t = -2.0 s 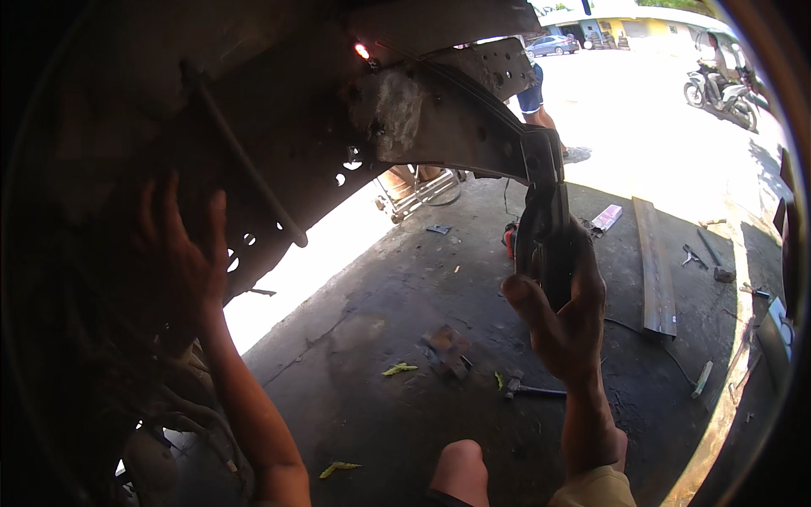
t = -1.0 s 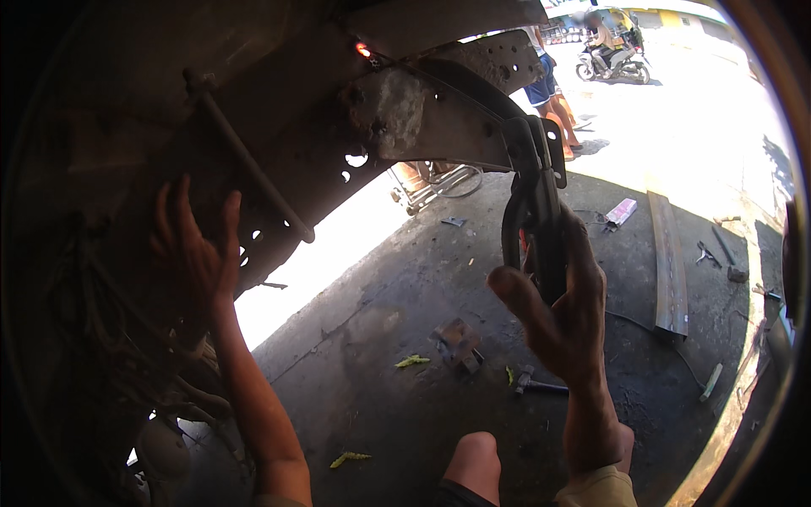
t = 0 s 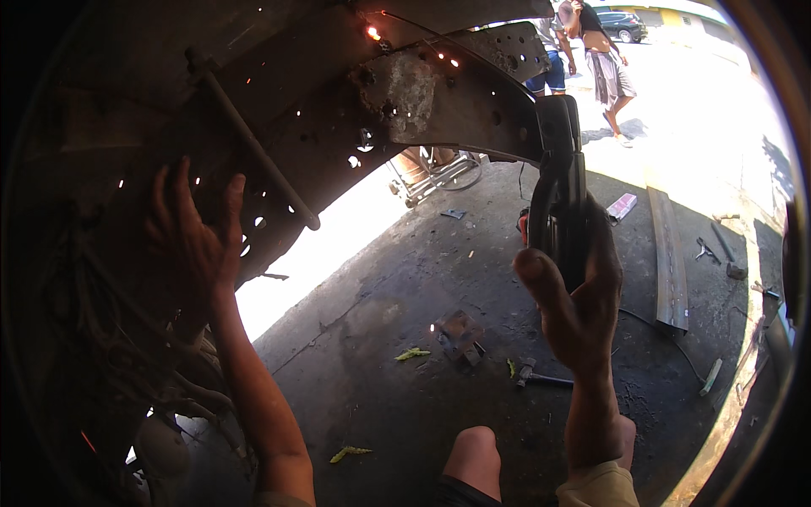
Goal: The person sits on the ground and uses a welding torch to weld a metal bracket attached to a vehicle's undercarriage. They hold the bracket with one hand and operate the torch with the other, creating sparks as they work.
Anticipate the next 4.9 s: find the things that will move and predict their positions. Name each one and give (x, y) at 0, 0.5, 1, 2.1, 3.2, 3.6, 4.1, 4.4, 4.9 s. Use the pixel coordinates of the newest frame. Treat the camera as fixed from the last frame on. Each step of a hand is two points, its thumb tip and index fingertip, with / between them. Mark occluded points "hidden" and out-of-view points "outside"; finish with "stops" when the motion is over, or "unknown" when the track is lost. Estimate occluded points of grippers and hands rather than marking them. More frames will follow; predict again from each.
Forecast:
black welding electrode holder with rod: (560, 188) (549, 191) (544, 191) (542, 187) (557, 198) (537, 198) (527, 194) (527, 197) (536, 192)
right hand: (507, 256)/(553, 186) (492, 265)/(544, 187) (487, 263)/(542, 184) (484, 260)/(538, 184) (489, 265)/(550, 192) (468, 269)/(533, 186) (462, 263)/(523, 185) (462, 264)/(522, 191) (468, 260)/(532, 181)

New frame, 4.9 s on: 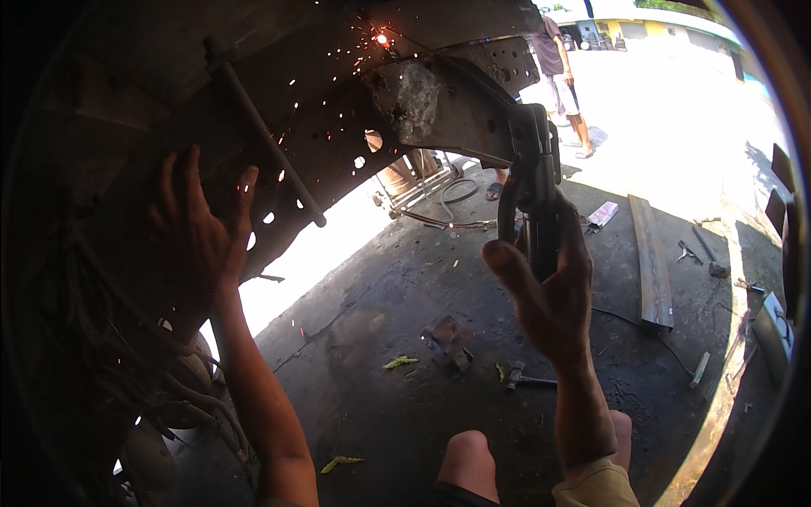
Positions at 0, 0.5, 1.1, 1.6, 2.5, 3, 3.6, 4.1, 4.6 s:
black welding electrode holder with rod: (536, 189) (527, 186) (527, 186) (530, 186) (526, 187) (529, 181) (524, 179) (535, 175) (525, 174)
right hand: (477, 249)/(530, 181) (469, 249)/(521, 184) (469, 249)/(519, 187) (471, 248)/(522, 183) (468, 250)/(519, 184) (471, 241)/(521, 179) (470, 239)/(516, 179) (477, 235)/(524, 173) (471, 231)/(518, 171)

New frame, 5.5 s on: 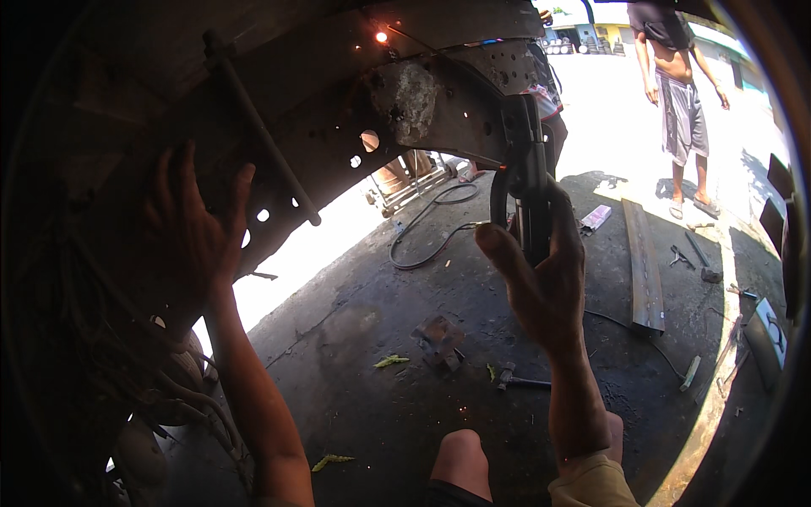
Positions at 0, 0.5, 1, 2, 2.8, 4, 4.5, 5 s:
black welding electrode holder with rod: (527, 177) (520, 172) (518, 170) (519, 167) (520, 163) (513, 162) (520, 161) (514, 164)
right hand: (473, 232)/(519, 175) (465, 230)/(514, 169) (465, 229)/(511, 167) (463, 222)/(513, 162) (466, 219)/(515, 158) (460, 215)/(504, 161) (465, 214)/(518, 152) (459, 220)/(507, 163)

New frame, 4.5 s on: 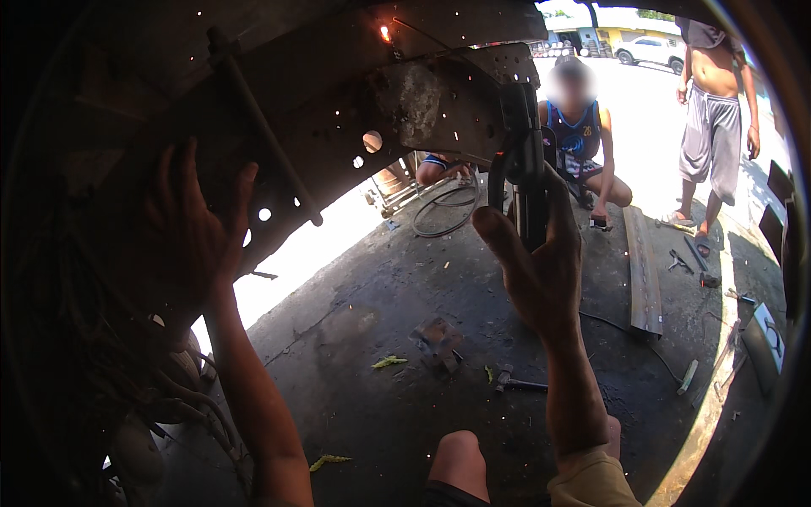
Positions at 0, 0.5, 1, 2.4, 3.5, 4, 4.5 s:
black welding electrode holder with rod: (525, 165) (518, 168) (519, 168) (516, 158) (514, 155) stops
right hand: (469, 217)/(522, 156) (463, 223)/(511, 167) (468, 221)/(509, 167) (464, 213)/(504, 160) (460, 207)/(506, 153) (461, 205)/(501, 154) (461, 199)/(500, 154)

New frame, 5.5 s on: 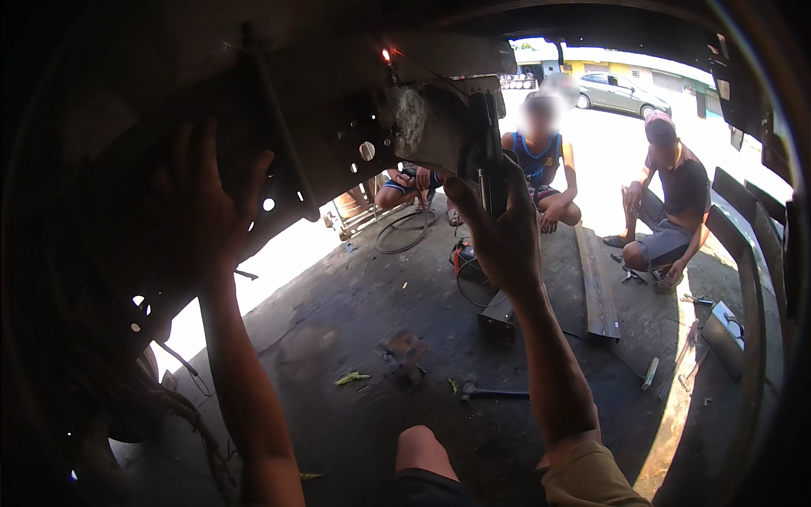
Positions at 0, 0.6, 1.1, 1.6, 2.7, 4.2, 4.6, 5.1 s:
black welding electrode holder with rod: (489, 155) (475, 146) (481, 145) (488, 147) (485, 143) (479, 145) (485, 136) (476, 137)
right hand: (446, 184)/(478, 154) (436, 177)/(471, 147) (457, 169)/(468, 161) (472, 160)/(473, 165) (458, 161)/(465, 161) (453, 161)/(470, 159) (455, 156)/(472, 154) (447, 157)/(468, 151)

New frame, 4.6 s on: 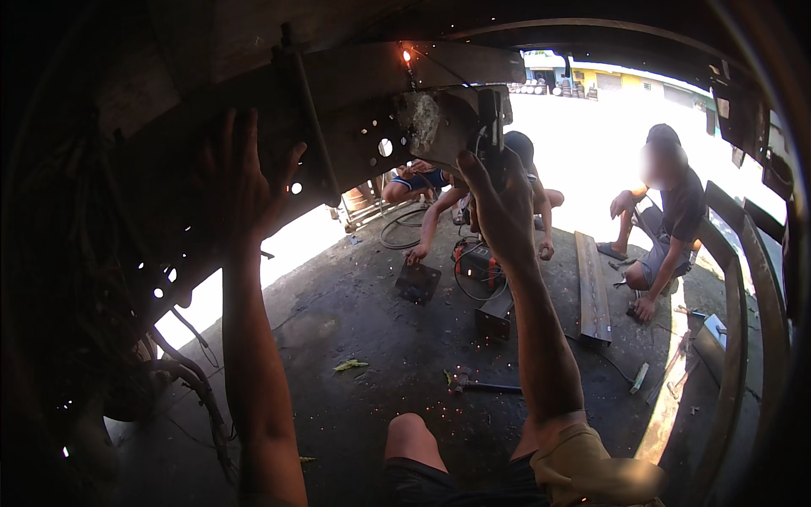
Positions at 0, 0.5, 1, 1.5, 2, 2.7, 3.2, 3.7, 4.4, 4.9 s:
black welding electrode holder with rod: (490, 141) (482, 141) (481, 139) (480, 138) (483, 136) (476, 134) (475, 133) (479, 131) (475, 132) (483, 157)
right hand: (463, 157)/(478, 156) (456, 158)/(475, 153) (457, 154)/(472, 154) (456, 154)/(470, 151) (452, 154)/(470, 146) (448, 151)/(466, 150) (449, 149)/(467, 145) (448, 144)/(471, 144) (445, 145)/(466, 144) (493, 124)/(471, 149)

